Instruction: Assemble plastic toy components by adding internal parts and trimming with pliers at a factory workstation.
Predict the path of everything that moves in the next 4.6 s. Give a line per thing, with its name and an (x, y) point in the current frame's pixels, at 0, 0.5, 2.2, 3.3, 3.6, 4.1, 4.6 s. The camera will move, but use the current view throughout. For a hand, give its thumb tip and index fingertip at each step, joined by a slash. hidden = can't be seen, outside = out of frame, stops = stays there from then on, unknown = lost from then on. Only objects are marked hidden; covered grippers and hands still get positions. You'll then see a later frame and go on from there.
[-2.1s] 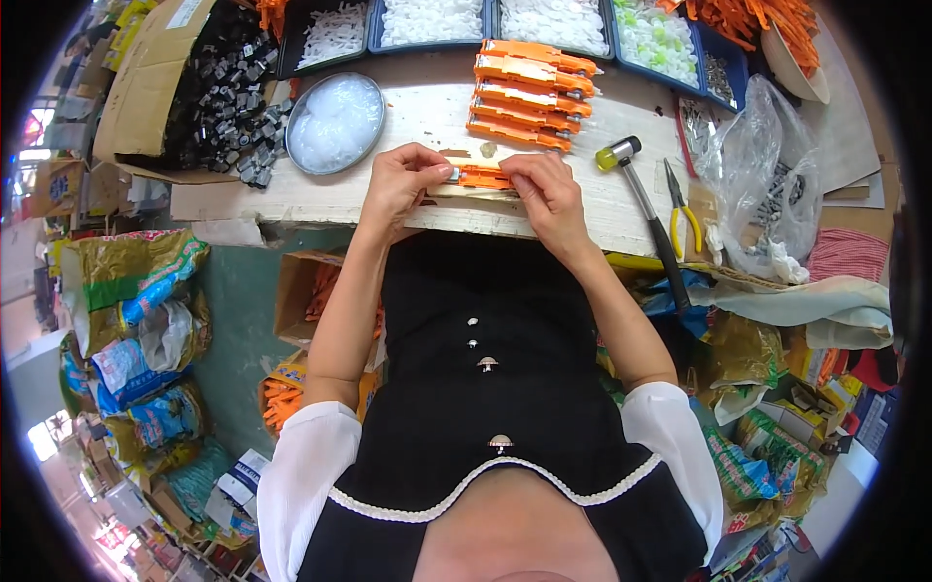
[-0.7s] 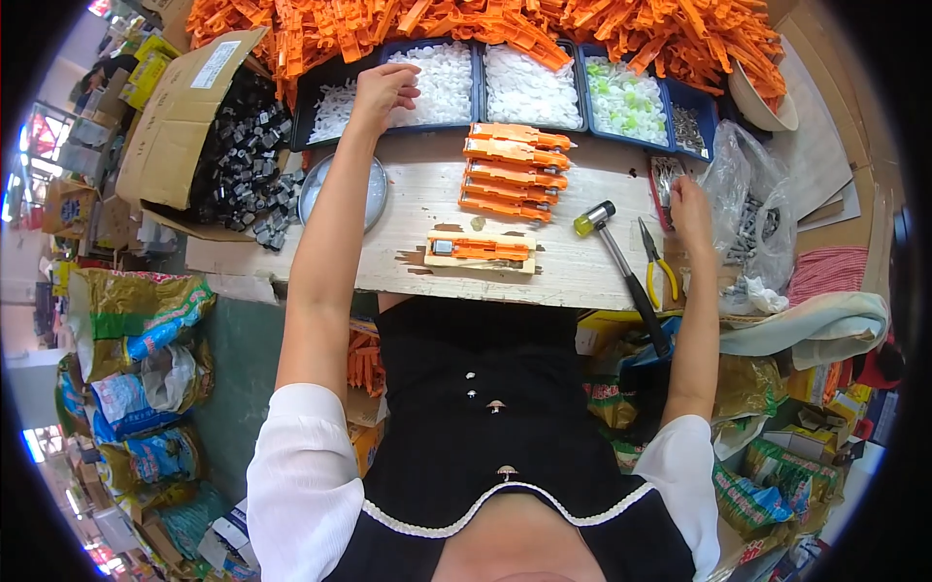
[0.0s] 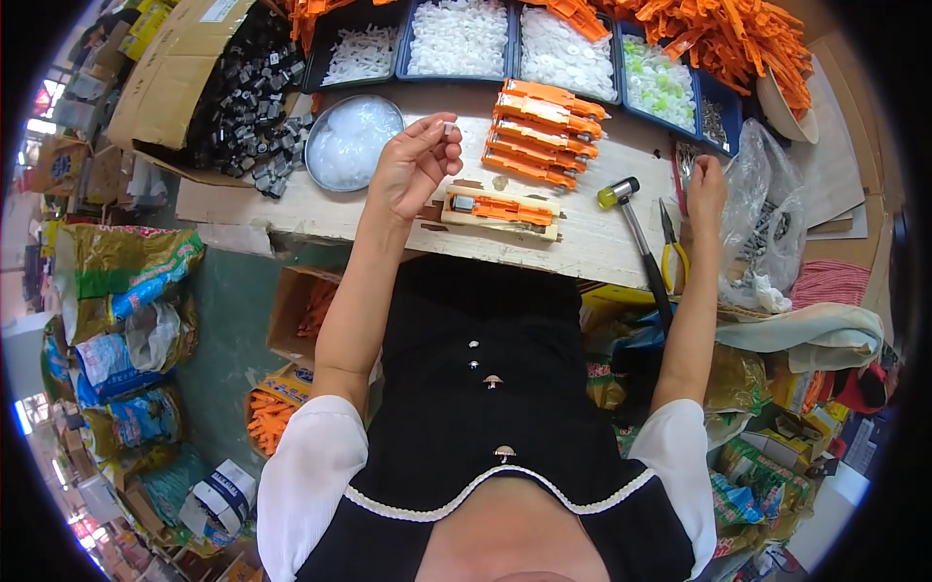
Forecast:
small white plastic gear: (449, 128) (431, 152) (495, 239) (501, 216) (499, 209) (483, 203) hidden
left hand: (438, 124)/(452, 118) (421, 149)/(435, 140) (488, 254)/(493, 239) (497, 223)/(502, 205) (495, 217)/(501, 201) (471, 196)/(474, 184) (482, 201)/(477, 190)
right hand: (700, 164)/(700, 161) (692, 164)/(695, 161) (613, 176)/(609, 171) (521, 216)/(525, 211) (507, 215)/(514, 208) (499, 204)/(500, 197) (518, 193)/(520, 190)

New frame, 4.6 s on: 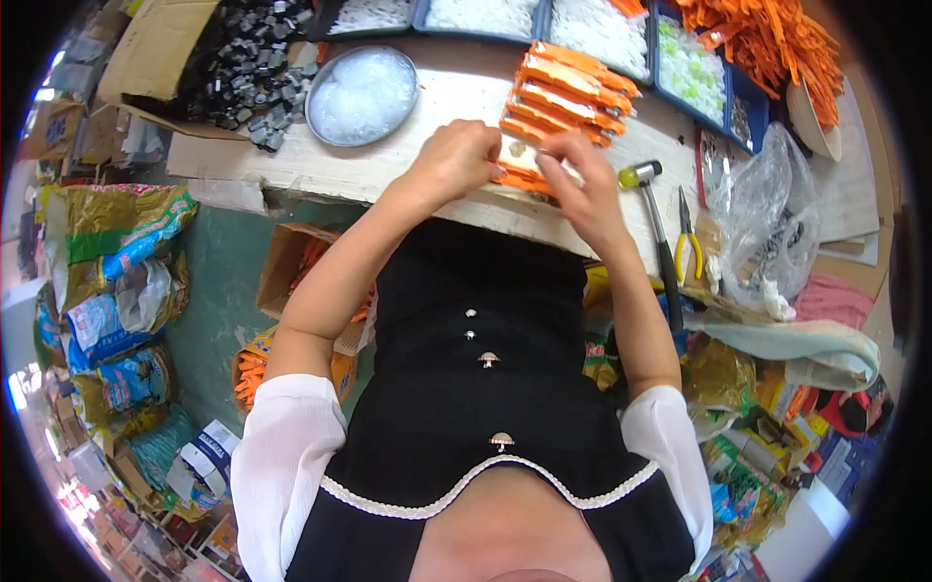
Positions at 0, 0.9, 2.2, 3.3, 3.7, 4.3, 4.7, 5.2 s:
white plastic disc gear: hidden hidden (551, 155) (531, 200) (533, 202) (536, 202) (532, 205) (528, 202)
left hand: (497, 170)/(492, 158) (570, 34)/(571, 31) (538, 146)/(546, 138) (522, 204)/(524, 196) (524, 205)/(529, 199) (525, 204)/(529, 199) (523, 209)/(525, 201) (517, 202)/(520, 197)
right hand: (540, 166)/(542, 163) outside (589, 160)/(583, 166) (543, 178)/(545, 188) (538, 176)/(539, 188) (545, 168)/(547, 183) (533, 174)/(535, 185) (533, 169)/(536, 182)

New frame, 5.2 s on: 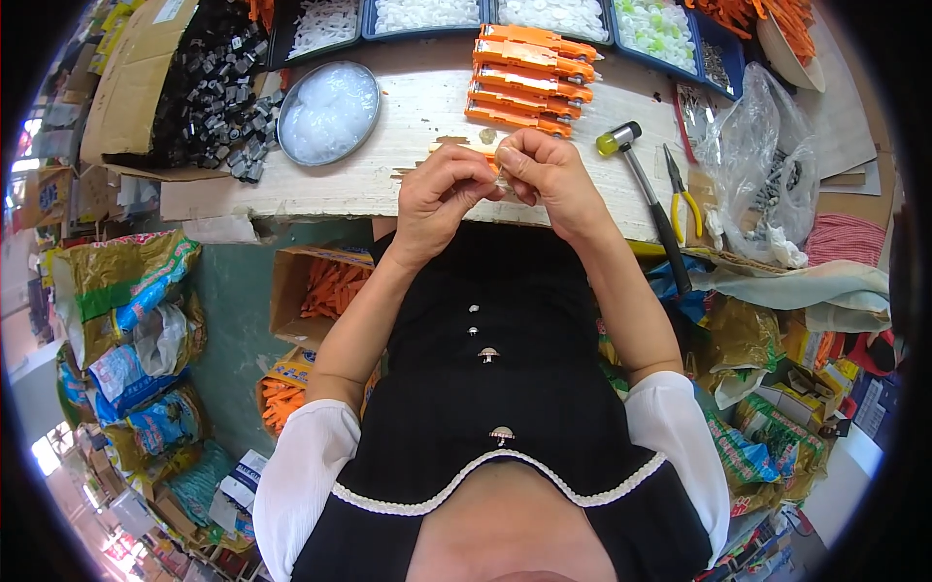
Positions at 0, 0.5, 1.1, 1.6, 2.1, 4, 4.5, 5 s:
left hand: (490, 185)/(491, 179) (487, 185)/(489, 179) (488, 188)/(489, 182) (488, 190)/(490, 183) (487, 191)/(490, 183) (469, 164)/(473, 156) (623, 35)/(619, 22) (616, 11)/(621, 13)
right hand: (500, 149)/(506, 162) (497, 154)/(502, 166) (496, 155)/(501, 166) (496, 155)/(500, 167) (500, 154)/(500, 167) (610, 135)/(606, 125) (685, 131)/(688, 121) (695, 136)/(688, 128)

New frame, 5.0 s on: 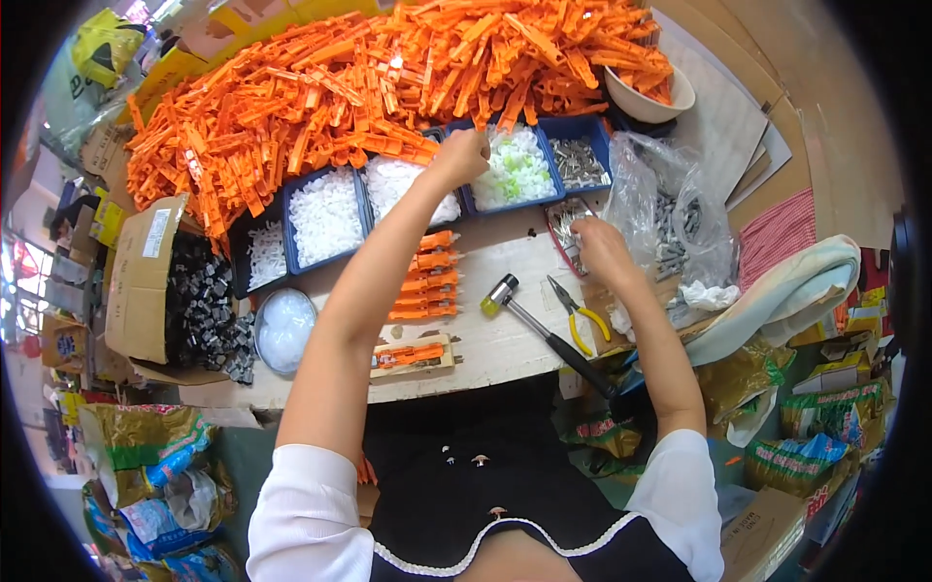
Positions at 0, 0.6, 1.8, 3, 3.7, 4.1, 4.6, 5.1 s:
small white ratchet gear: hidden hidden (421, 346) (399, 360) hidden hidden hidden hidden
short metal axle pin: hidden hidden (430, 338) (402, 362) hidden hidden hidden hidden
left hand: (479, 164)/(485, 163) (515, 173)/(508, 165) (419, 353)/(425, 335) (397, 365)/(400, 358) (402, 361)/(397, 356) (402, 364)/(398, 358) (405, 360)/(398, 355) (407, 356)/(403, 347)
right hand: (588, 240)/(580, 236) (579, 240)/(573, 233) (441, 333)/(441, 331) (414, 365)/(407, 359) (421, 352)/(414, 350) (421, 352)/(412, 349) (428, 342)/(420, 338) (684, 235)/(685, 225)

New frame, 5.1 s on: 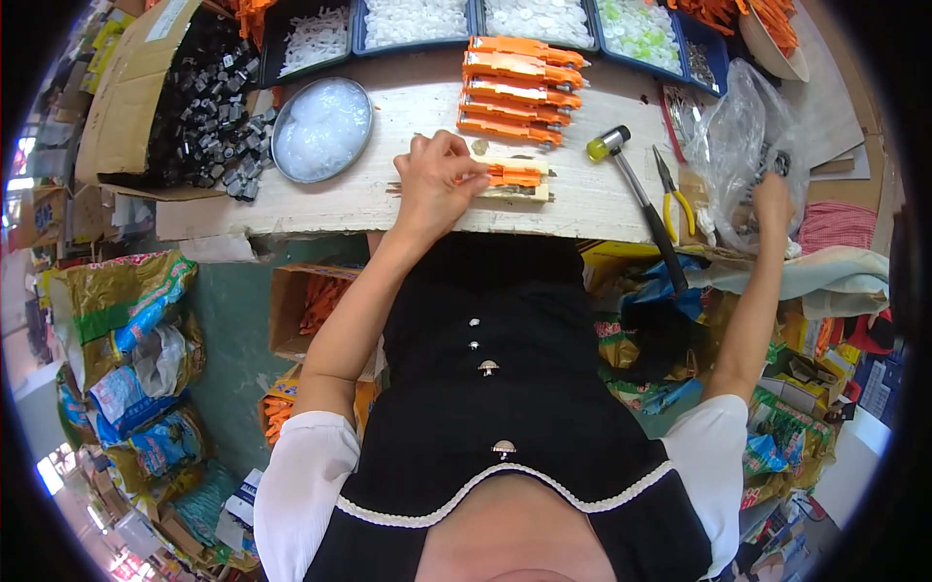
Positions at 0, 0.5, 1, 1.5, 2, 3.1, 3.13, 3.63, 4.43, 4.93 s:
thin white plastic rod: hidden hidden hidden hidden (315, 17) hidden hidden (308, 167) (360, 174) (410, 164)
gray metal cylinder: hidden hidden hidden hidden hidden (681, 129) (681, 134) (576, 140) (470, 171) (447, 168)
left hand: (479, 185)/(479, 173) (339, 66)/(335, 58) (312, 46)/(312, 38) (327, 44)/(323, 41) (308, 21)/(311, 19) (326, 169)/(327, 162) (325, 169)/(325, 163) (313, 168)/(310, 163) (346, 174)/(347, 166) (401, 167)/(400, 157)
right hand: (760, 183)/(762, 175) (741, 185)/(740, 175) (743, 180)/(746, 175) (740, 186)/(744, 181) (737, 194)/(733, 184) (684, 132)/(688, 114) (678, 133)/(682, 115) (578, 145)/(570, 121) (488, 174)/(476, 155) (462, 181)/(460, 164)

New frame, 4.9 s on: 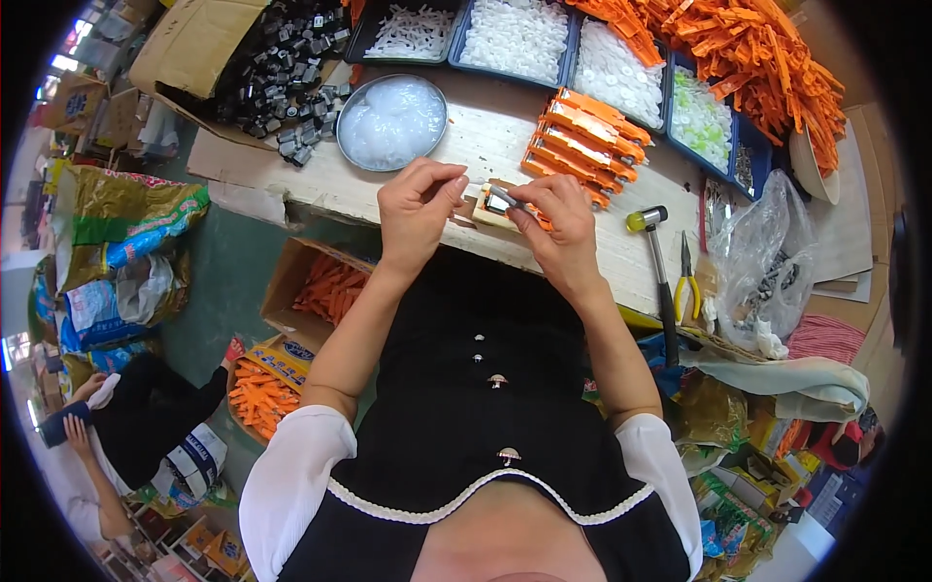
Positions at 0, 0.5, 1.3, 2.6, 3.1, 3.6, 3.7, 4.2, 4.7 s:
thin white plastic rod: (473, 182) (479, 188) (511, 210) hidden hidden hidden hidden hidden hidden
gray metal cylinder: (505, 196) (504, 193) (547, 218) (566, 228) (580, 231) (580, 231) (580, 231) (580, 231) hidden
orange toy cover half: hidden hidden hidden hidden hidden hidden hidden (734, 100) (543, 208)
left hand: (465, 182)/(465, 172) (469, 183)/(471, 175) (492, 194)/(495, 198) (528, 223)/(532, 219) (523, 224)/(528, 219) (517, 229)/(524, 224) (518, 230)/(525, 223) (528, 217)/(534, 209) (481, 214)/(488, 194)
right hand: (515, 212)/(518, 196) (515, 210)/(516, 195) (560, 226)/(561, 213) (581, 244)/(573, 226) (603, 225)/(595, 214) (724, 104)/(716, 83) (721, 99)/(713, 80) (745, 98)/(746, 82) (539, 223)/(543, 190)

